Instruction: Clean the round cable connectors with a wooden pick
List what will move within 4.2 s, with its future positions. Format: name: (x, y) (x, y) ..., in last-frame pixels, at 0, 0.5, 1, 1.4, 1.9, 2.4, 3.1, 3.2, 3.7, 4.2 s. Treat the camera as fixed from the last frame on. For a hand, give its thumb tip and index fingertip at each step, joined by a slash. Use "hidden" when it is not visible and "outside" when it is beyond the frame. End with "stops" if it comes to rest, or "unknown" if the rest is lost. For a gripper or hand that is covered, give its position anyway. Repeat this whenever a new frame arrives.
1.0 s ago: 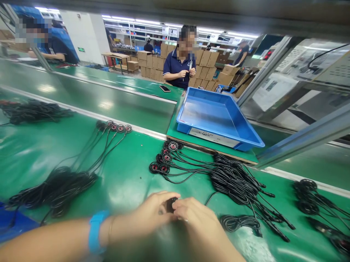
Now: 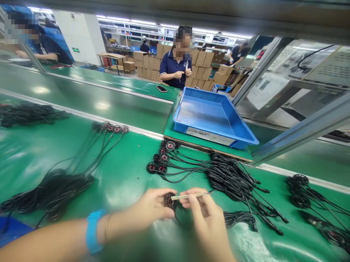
wooden pick: (190, 196) (201, 197) (188, 211) (188, 204) (192, 201) (197, 203) (191, 202) (189, 200) (209, 190) (191, 188)
left hand: (179, 217)/(179, 197) (178, 214)/(178, 193) (177, 219)/(181, 197) (176, 219)/(180, 199) (178, 218)/(180, 197) (178, 217)/(179, 196) (177, 218)/(179, 196) (177, 219)/(179, 200) (177, 218)/(177, 195) (173, 205)/(169, 198)
right hand: (190, 198)/(186, 198) (200, 201)/(193, 198) (184, 214)/(180, 212) (181, 205)/(179, 206) (186, 200)/(183, 203) (190, 201)/(186, 204) (185, 201)/(182, 202) (183, 201)/(180, 203) (200, 191)/(198, 196) (178, 211)/(177, 214)

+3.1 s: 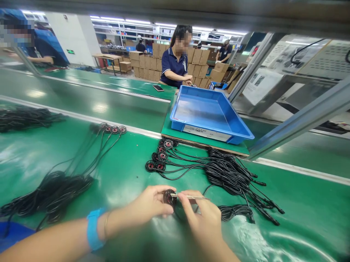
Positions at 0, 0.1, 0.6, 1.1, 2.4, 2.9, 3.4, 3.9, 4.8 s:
wooden pick: (189, 197) (187, 196) (206, 185) (189, 184) stops
round connector with black cable: (170, 197) (169, 198) (167, 195) (168, 199) (158, 225) stops
round connector with black cable: (150, 166) (150, 166) (150, 166) (150, 166) (148, 165) (145, 165) (155, 182) (162, 190) (166, 198)
left hand: (176, 213)/(177, 192) (176, 215)/(178, 196) (176, 213)/(175, 191) (171, 201)/(167, 195) (150, 171)/(152, 162) (151, 167)/(148, 162) (160, 193)/(163, 182) (169, 202)/(164, 189) (169, 213)/(169, 189)
right hand: (183, 197)/(181, 198) (181, 197)/(179, 199) (198, 186)/(195, 191) (177, 207)/(176, 210) (221, 176)/(222, 167) (236, 179)/(237, 171) (248, 209)/(238, 206) (171, 205)/(166, 193) (179, 212)/(170, 197)

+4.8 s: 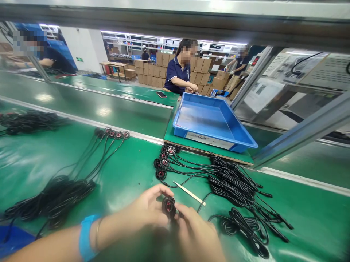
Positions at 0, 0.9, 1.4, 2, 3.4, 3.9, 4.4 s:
round connector with black cable: (169, 207) (172, 204) (172, 203) (172, 205) (171, 210) (170, 211) (172, 214)
left hand: (172, 223)/(172, 197) (170, 213)/(173, 193) (171, 215)/(173, 194) (170, 218)/(172, 196) (172, 216)/(176, 203) (174, 219)/(179, 208) (174, 218)/(178, 201)
right hand: (182, 222)/(172, 206) (183, 213)/(179, 211) (186, 214)/(184, 207) (186, 217)/(184, 215) (180, 221)/(181, 230) (180, 222)/(181, 232) (181, 219)/(182, 235)

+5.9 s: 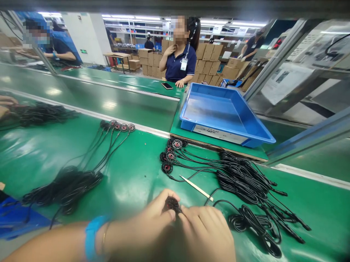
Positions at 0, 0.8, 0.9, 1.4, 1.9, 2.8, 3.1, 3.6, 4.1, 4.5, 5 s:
wooden pick: (197, 188) (197, 188) (197, 188) (197, 188) (197, 188) (197, 188) (195, 187) (201, 217) (198, 220) (197, 216) (202, 213)
round connector with black cable: (172, 205) (171, 208) (171, 208) (170, 212) (171, 208) (172, 202) (173, 196) (174, 204) (174, 208) (173, 208) (174, 206)
left hand: (176, 213)/(179, 205) (174, 214)/(177, 208) (174, 214)/(178, 209) (173, 214)/(177, 216) (186, 239)/(182, 240) (180, 205)/(178, 194) (182, 207)/(179, 187) (185, 216)/(183, 203) (181, 225)/(181, 210) (183, 225)/(182, 210) (185, 217)/(183, 204)
right hand: (182, 218)/(179, 212) (184, 217)/(179, 216) (185, 217)/(179, 215) (181, 220)/(178, 220) (186, 226)/(181, 228) (186, 212)/(183, 213) (201, 185)/(202, 189) (191, 216)/(190, 213) (188, 220)/(183, 222) (189, 216)/(184, 217) (192, 213)/(188, 209)

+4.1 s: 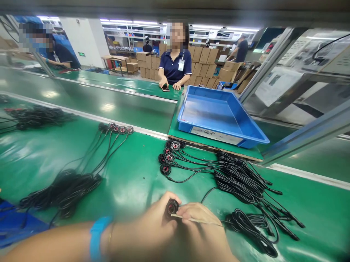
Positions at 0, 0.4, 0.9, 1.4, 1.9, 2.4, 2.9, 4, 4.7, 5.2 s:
wooden pick: (196, 220) (195, 216) (200, 213) (194, 216) (194, 210) (201, 207) (201, 209) hidden hidden (190, 198)
round connector with black cable: (172, 208) (171, 209) (173, 206) (173, 211) (174, 209) (174, 209) (174, 208) (169, 200) (172, 217) (167, 219)
left hand: (179, 226)/(179, 211) (181, 225)/(180, 211) (184, 218)/(181, 205) (182, 223)/(182, 213) (187, 224)/(185, 213) (186, 224)/(184, 210) (186, 221)/(184, 210) (179, 213)/(171, 204) (178, 226)/(181, 221) (166, 178)/(170, 165)
right hand: (186, 220)/(182, 222) (187, 216)/(182, 218) (190, 213)/(186, 210) (184, 215)/(177, 216) (187, 211)/(181, 209) (193, 210)/(188, 208) (190, 211)/(186, 210) (195, 211)/(189, 214) (180, 220)/(180, 225) (185, 198)/(190, 194)

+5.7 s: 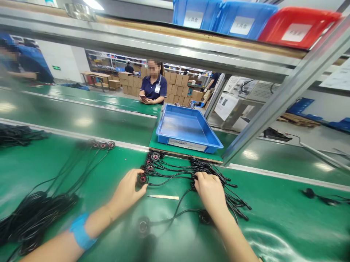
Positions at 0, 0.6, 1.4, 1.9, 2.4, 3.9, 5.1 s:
round connector with black cable: (142, 178) (152, 193) (154, 203) (152, 198) (150, 197) (152, 205) (152, 209)
left hand: (144, 183)/(145, 174) (155, 203)/(155, 184) (155, 212)/(163, 192) (152, 198)/(154, 188) (151, 199)/(154, 187) (156, 208)/(161, 197) (152, 213)/(161, 205)
right hand: (198, 179)/(196, 177) (164, 217)/(163, 194) (161, 223)/(155, 204) (163, 215)/(161, 204) (166, 209)/(162, 208) (166, 217)/(164, 221) (157, 224)/(155, 227)

